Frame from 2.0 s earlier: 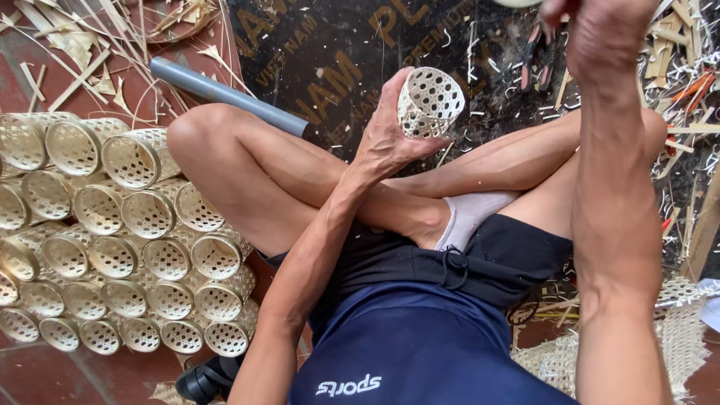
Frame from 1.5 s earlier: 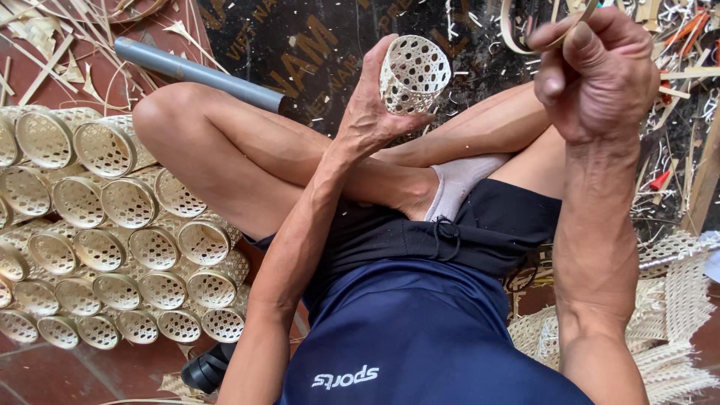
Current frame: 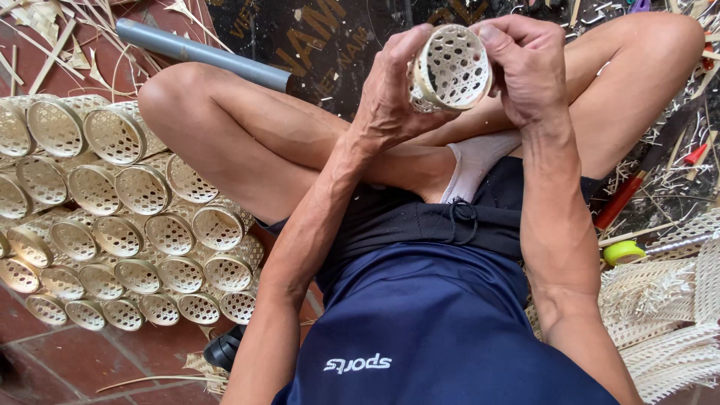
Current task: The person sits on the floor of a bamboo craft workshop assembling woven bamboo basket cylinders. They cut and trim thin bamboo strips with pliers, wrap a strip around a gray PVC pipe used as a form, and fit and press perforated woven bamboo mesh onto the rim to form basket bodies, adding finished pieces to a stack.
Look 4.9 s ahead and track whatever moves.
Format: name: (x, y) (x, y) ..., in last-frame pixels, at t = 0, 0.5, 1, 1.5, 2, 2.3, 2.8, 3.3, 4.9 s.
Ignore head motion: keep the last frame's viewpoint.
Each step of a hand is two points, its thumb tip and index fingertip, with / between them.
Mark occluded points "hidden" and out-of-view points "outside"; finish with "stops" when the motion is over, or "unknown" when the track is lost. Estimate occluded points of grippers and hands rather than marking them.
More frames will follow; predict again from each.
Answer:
perforated woven bamboo cylinder: (451, 70) (421, 44) (419, 119) (425, 122) (439, 151) (442, 157) (385, 63) (355, 15) hidden
curved bamboo rim strip: (425, 79) (416, 49) (416, 75) (418, 84) (425, 113) (417, 128) (343, 51) (314, 21) hidden
left hand: (458, 102)/(423, 25) (439, 77)/(396, 3) (399, 54)/(408, 47) (390, 91)/(410, 89) (396, 138)/(411, 112) (393, 152)/(412, 130) (346, 84)/(356, 73) (325, 50)/(330, 32) unknown
right hand: (483, 31)/(471, 35) (421, 73)/(437, 34) (456, 81)/(445, 59) (449, 85)/(423, 54) (476, 98)/(456, 89) (462, 99)/(448, 91) unknown

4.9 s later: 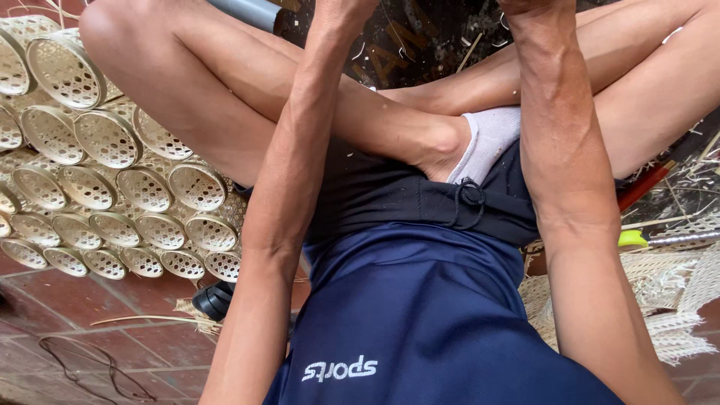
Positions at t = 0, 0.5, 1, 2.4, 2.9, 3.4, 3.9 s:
perforated woven bamboo cylinder: hidden hidden outside (419, 89) (410, 66) outside outside
curved bamboo rim strip: hidden hidden hidden (469, 143) (487, 107) hidden hidden
curved bamboo rim strip: hidden hidden outside (405, 57) (443, 68) outside outside

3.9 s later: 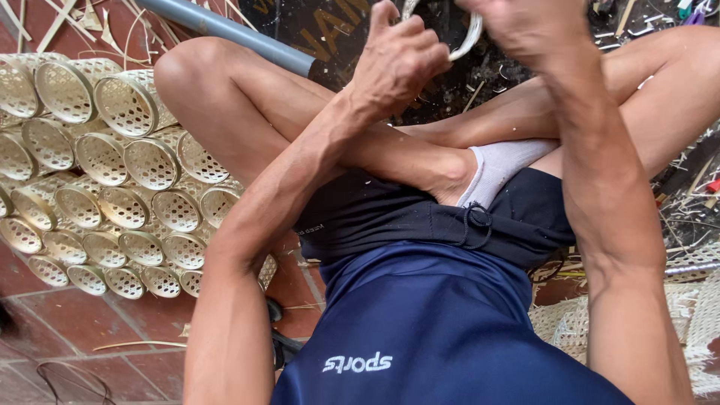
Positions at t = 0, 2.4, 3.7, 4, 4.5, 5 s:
perforated woven bamboo cylinder: (447, 28) (447, 12) stops
thin flat bamboo strip: hidden hidden (636, 165) (583, 165) (558, 225) (529, 245)
gray PVC pipe: (228, 32) (269, 53) (366, 97) (444, 178) (433, 195) (392, 196)
left hand: (444, 58)/(436, 57) (256, 54)/(264, 24) (353, 66)/(332, 17) (446, 155)/(460, 126) (414, 159)/(459, 184) (380, 158)/(439, 187)

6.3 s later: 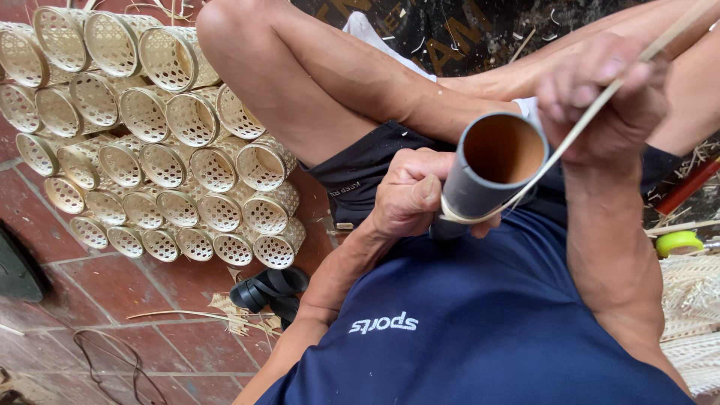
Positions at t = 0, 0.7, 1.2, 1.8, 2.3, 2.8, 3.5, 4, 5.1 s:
thin flat bamboo strip: (574, 135) (359, 96) (553, 160) (514, 191) (521, 41) (560, 78) (512, 131) (532, 44) outside
gray PVC pipe: (478, 186) (495, 115) (522, 68) (552, 168) (507, 41) (572, 81) (519, 134) (535, 26) outside
left hand: (428, 191)/(485, 202) (463, 143)/(471, 113) (476, 109)/(482, 55) (481, 151)/(539, 195) (515, 99)/(532, 28) (533, 109)/(537, 55) (489, 116)/(515, 143) (516, 66)/(527, 7) outside
right hand: (648, 81)/(606, 86) outside (609, 188)/(631, 159) (595, 103)/(567, 116) outside (598, 89)/(611, 79) (532, 110)/(530, 78) outside outside

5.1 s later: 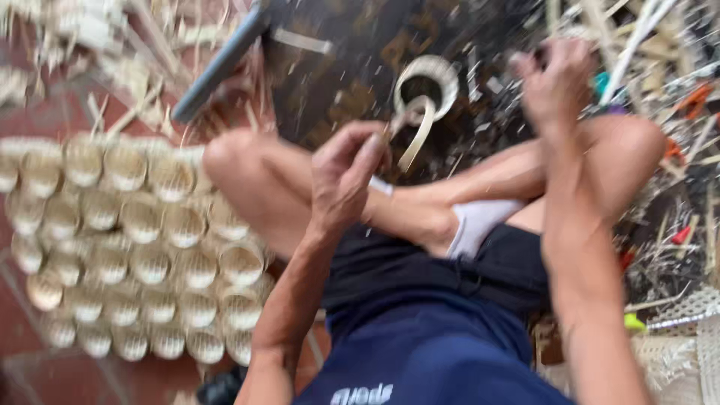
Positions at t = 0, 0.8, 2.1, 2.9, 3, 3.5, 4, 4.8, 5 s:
thin flat bamboo strip: (425, 118) (437, 157) (450, 189) (424, 148) (424, 162) (427, 166) (414, 160) (430, 157) (376, 141)
dark cutting pliers: (541, 56) (440, 214) (436, 243) (488, 166) (463, 166) (459, 207) (441, 220) (442, 231) (452, 192)
left hand: (379, 141)/(387, 131) (400, 197)/(406, 189) (409, 226)/(402, 224) (423, 217)/(421, 201) (408, 225)/(403, 206) (390, 192)/(396, 172) (408, 202)/(409, 193) (408, 214)/(405, 207) (354, 178)/(361, 173)
right hand: (516, 58)/(542, 45) (464, 235)/(454, 201) (452, 267)/(438, 254) (449, 201)/(469, 196) (443, 204)/(462, 189) (461, 240)/(456, 217) (453, 236)/(443, 219) (448, 256)/(459, 247) (477, 211)/(470, 197)

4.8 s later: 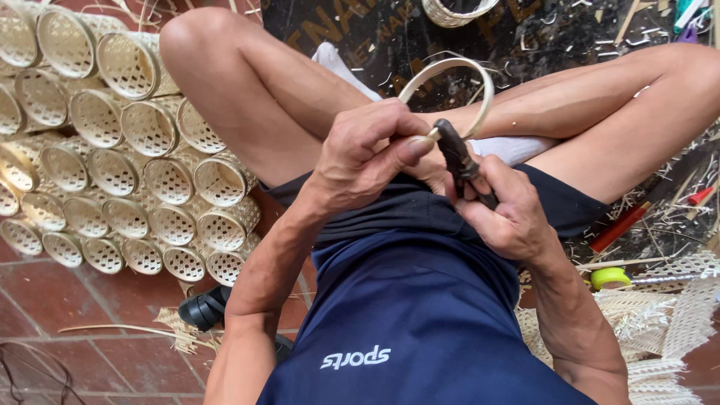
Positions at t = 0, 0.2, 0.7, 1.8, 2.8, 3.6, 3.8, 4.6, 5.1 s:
perforated woven bamboo cylinder: (459, 9) (459, 9) (459, 9) hidden outside outside outside outside outside
thin flat bamboo strip: (467, 63) (394, 35) (438, 55) (473, 73) outside outside outside outside outside
dark cutting pliers: (462, 165) (478, 118) hidden hidden outside stops
left hand: (425, 139)/(423, 131) (359, 87)/(369, 82) (403, 122)/(407, 109) (435, 140)/(443, 133) (454, 30)/(465, 8) (455, 28)/(457, 15) (452, 26)/(454, 4) (456, 31)/outside (443, 35)/(447, 28)
right hand: (460, 196)/(477, 186) (500, 145)/(496, 127) (574, 17)/outside (493, 147)/(491, 134) (496, 15)/(485, 3) (498, 14)/(490, 6) (490, 14)/(483, 6) (475, 21)/(481, 17) (471, 34)/(486, 29)

